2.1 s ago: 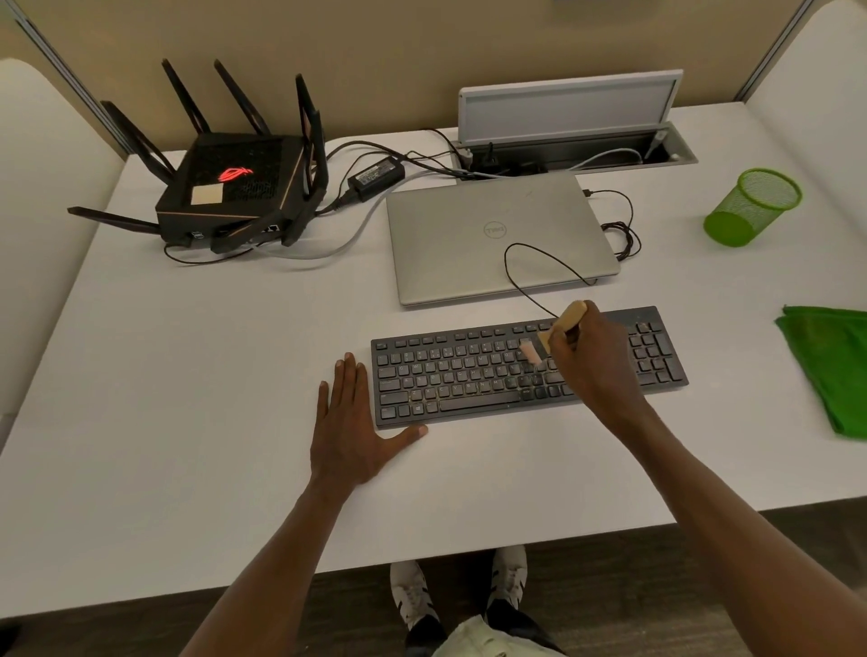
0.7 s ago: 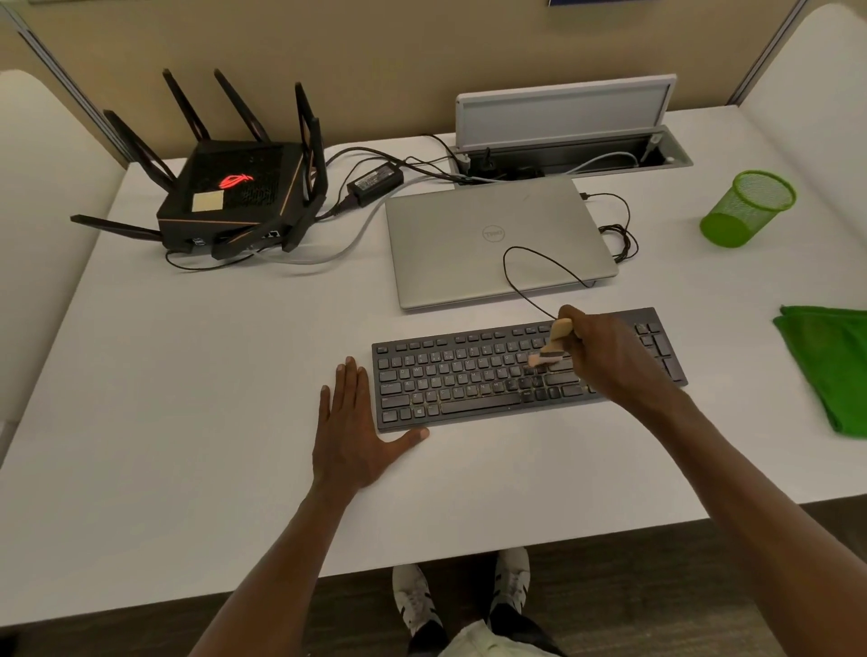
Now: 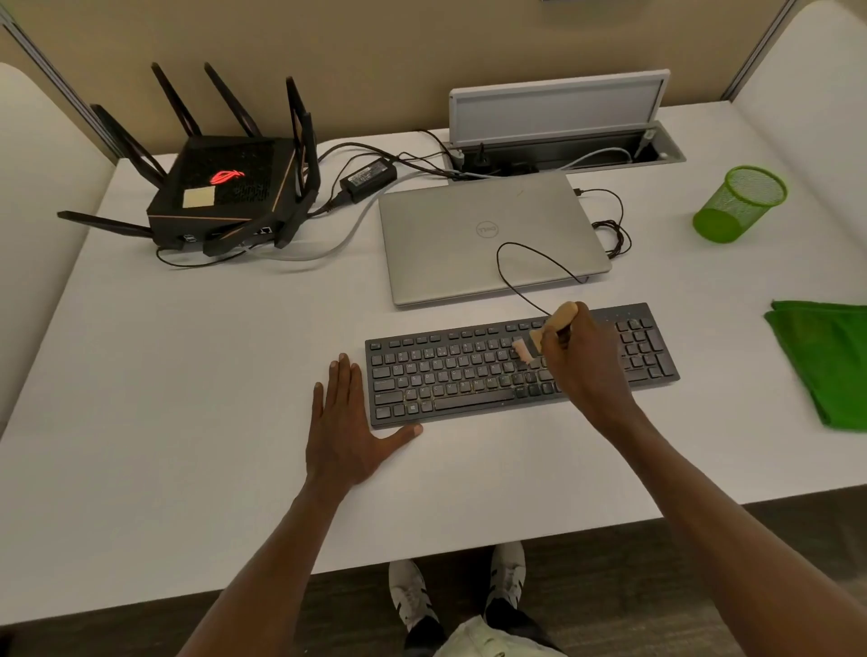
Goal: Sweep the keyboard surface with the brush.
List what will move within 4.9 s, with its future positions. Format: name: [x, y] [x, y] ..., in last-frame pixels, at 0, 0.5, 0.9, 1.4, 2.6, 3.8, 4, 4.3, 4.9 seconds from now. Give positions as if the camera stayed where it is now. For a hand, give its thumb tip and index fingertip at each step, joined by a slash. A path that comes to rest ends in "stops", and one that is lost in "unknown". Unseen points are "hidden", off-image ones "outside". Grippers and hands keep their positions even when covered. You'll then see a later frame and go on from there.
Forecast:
small wooden-handled paintbrush: [543, 335] [548, 344] [545, 352] [550, 350] [551, 329] [551, 354] [559, 346] [564, 351] [576, 334]
right hand: [552, 320]/[553, 330] [556, 329]/[559, 339] [553, 348]/[548, 343] [563, 345]/[554, 344] [561, 315]/[566, 320] [558, 347]/[555, 351] [570, 335]/[569, 340] [575, 347]/[567, 348] [596, 322]/[592, 329]

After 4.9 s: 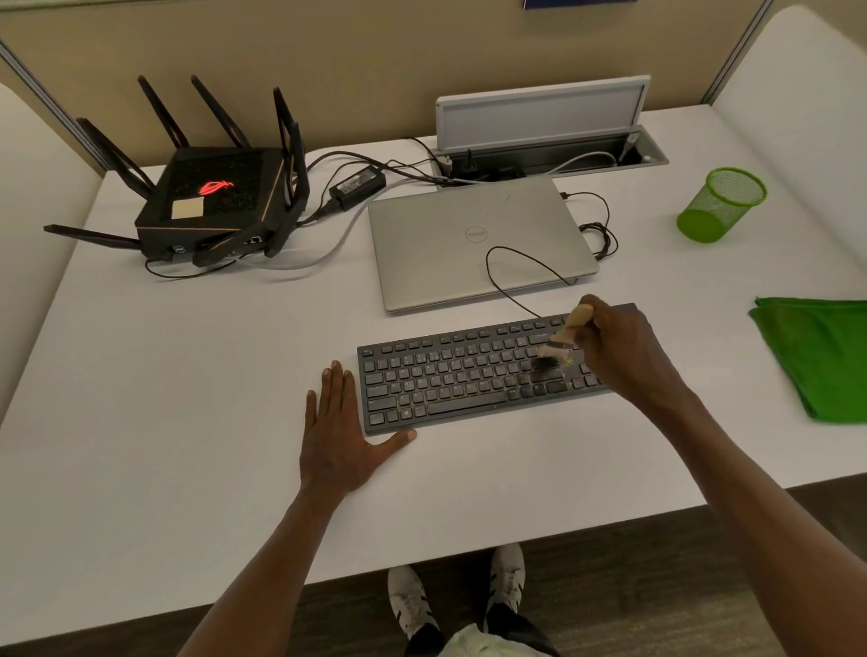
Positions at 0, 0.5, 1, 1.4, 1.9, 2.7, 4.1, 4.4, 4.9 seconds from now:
small wooden-handled paintbrush: [565, 335] [559, 327] [554, 316] [548, 323] [554, 337] [545, 323] [578, 328] [588, 340] [583, 334]
right hand: [584, 323]/[581, 330] [567, 315]/[570, 319] [563, 304]/[568, 312] [558, 302]/[560, 311] [570, 330]/[561, 331] [561, 315]/[554, 319] [603, 322]/[591, 322] [603, 330]/[604, 333] [606, 321]/[607, 327]

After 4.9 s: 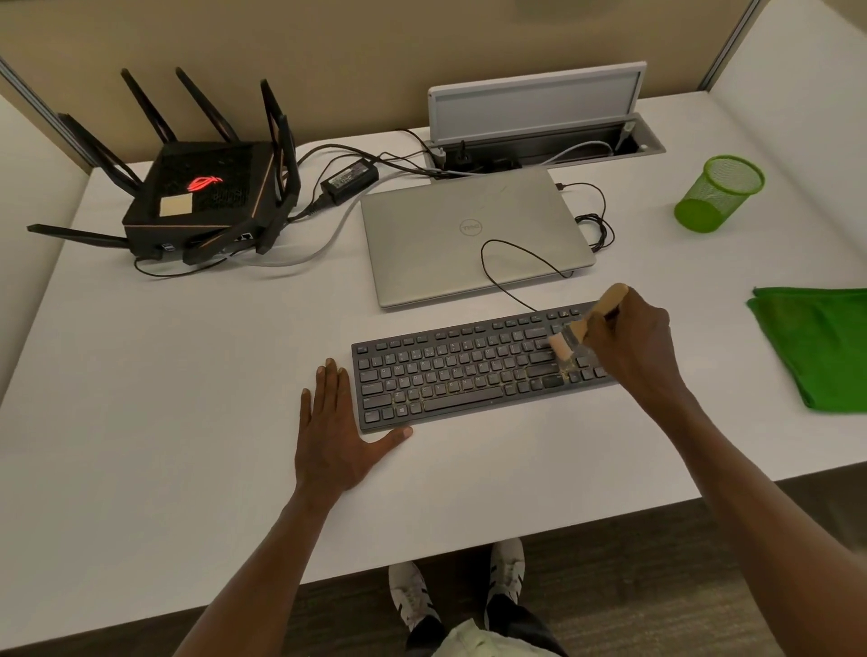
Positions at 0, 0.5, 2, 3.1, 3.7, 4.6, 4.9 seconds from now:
small wooden-handled paintbrush: [580, 328] [566, 338] [543, 345] [536, 346] [555, 333] [530, 339] [457, 353]
right hand: [602, 314]/[604, 321] [584, 336]/[574, 331] [554, 332]/[555, 342] [547, 333]/[544, 334] [576, 322]/[571, 328] [539, 332]/[542, 334] [464, 345]/[467, 347]

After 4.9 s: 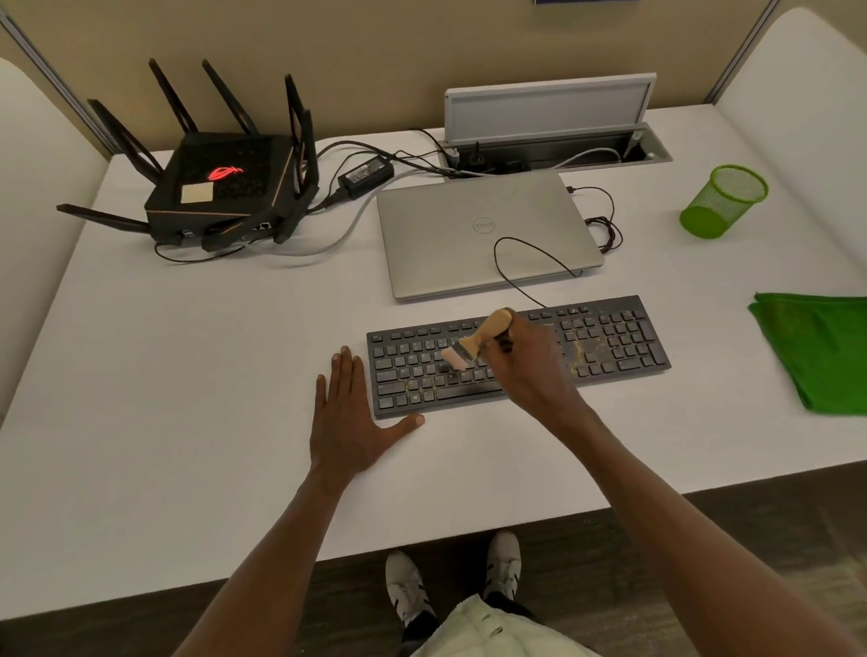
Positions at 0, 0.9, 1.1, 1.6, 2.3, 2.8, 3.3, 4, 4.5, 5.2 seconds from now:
small wooden-handled paintbrush: [474, 341] [598, 338] [600, 336] [603, 334] [608, 351] [605, 341] [579, 357] [578, 354] [569, 352] [558, 354]
right hand: [481, 334]/[484, 336] [615, 331]/[614, 345] [619, 327]/[619, 347] [621, 327]/[620, 344] [625, 340]/[626, 359] [621, 331]/[621, 353] [584, 354]/[580, 358] [593, 345]/[582, 352] [592, 347]/[578, 348] [573, 349]/[566, 354]

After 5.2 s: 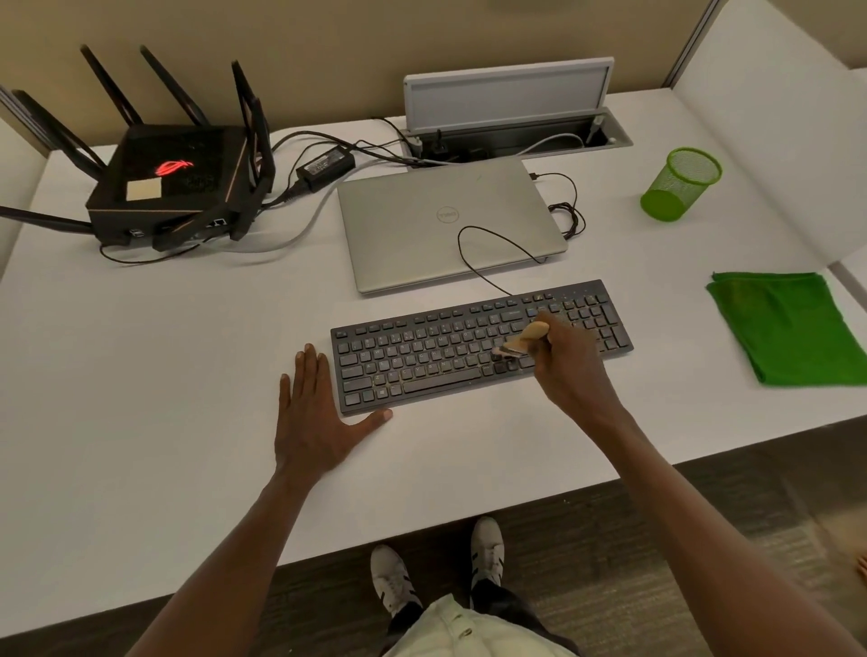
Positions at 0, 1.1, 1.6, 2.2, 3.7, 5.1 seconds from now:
small wooden-handled paintbrush: [520, 341] [346, 375] [374, 346] [405, 330] [451, 318] [400, 342]
right hand: [535, 336]/[528, 341] [356, 375]/[352, 377] [375, 333]/[379, 343] [405, 318]/[412, 324] [458, 307]/[461, 318] [408, 332]/[404, 336]

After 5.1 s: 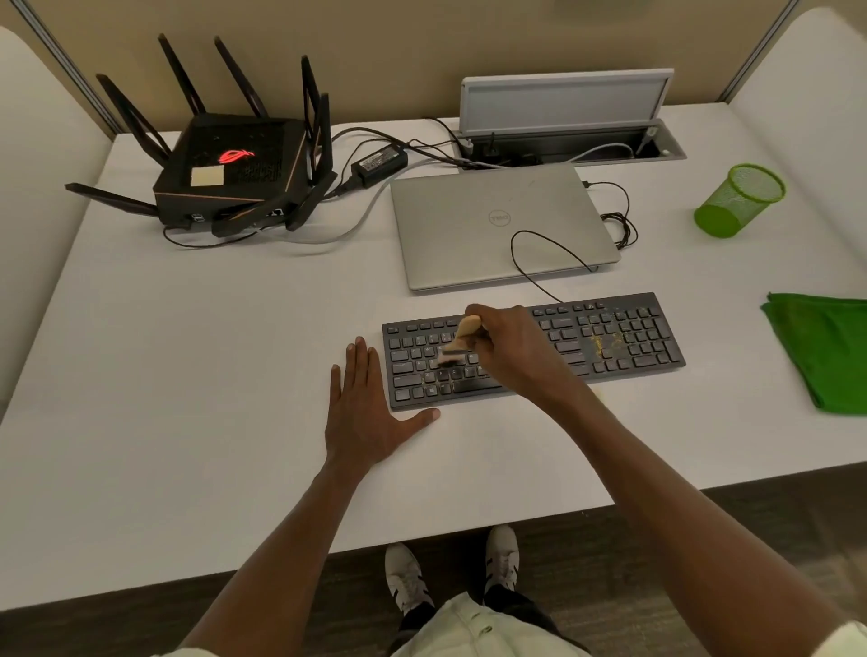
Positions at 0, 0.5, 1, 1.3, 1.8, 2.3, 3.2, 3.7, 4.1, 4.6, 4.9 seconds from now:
small wooden-handled paintbrush: [459, 341] [487, 331] [524, 348] [529, 321] [536, 319] [566, 320] [446, 337] [539, 328] [579, 325] [598, 307] [521, 309]
right hand: [467, 332]/[464, 335] [494, 324]/[491, 331] [533, 337]/[529, 341] [541, 306]/[540, 319] [548, 309]/[544, 321] [583, 311]/[577, 315] [452, 328]/[449, 322] [552, 315]/[547, 320] [596, 314]/[590, 317] [623, 297]/[611, 303] [536, 302]/[530, 303]

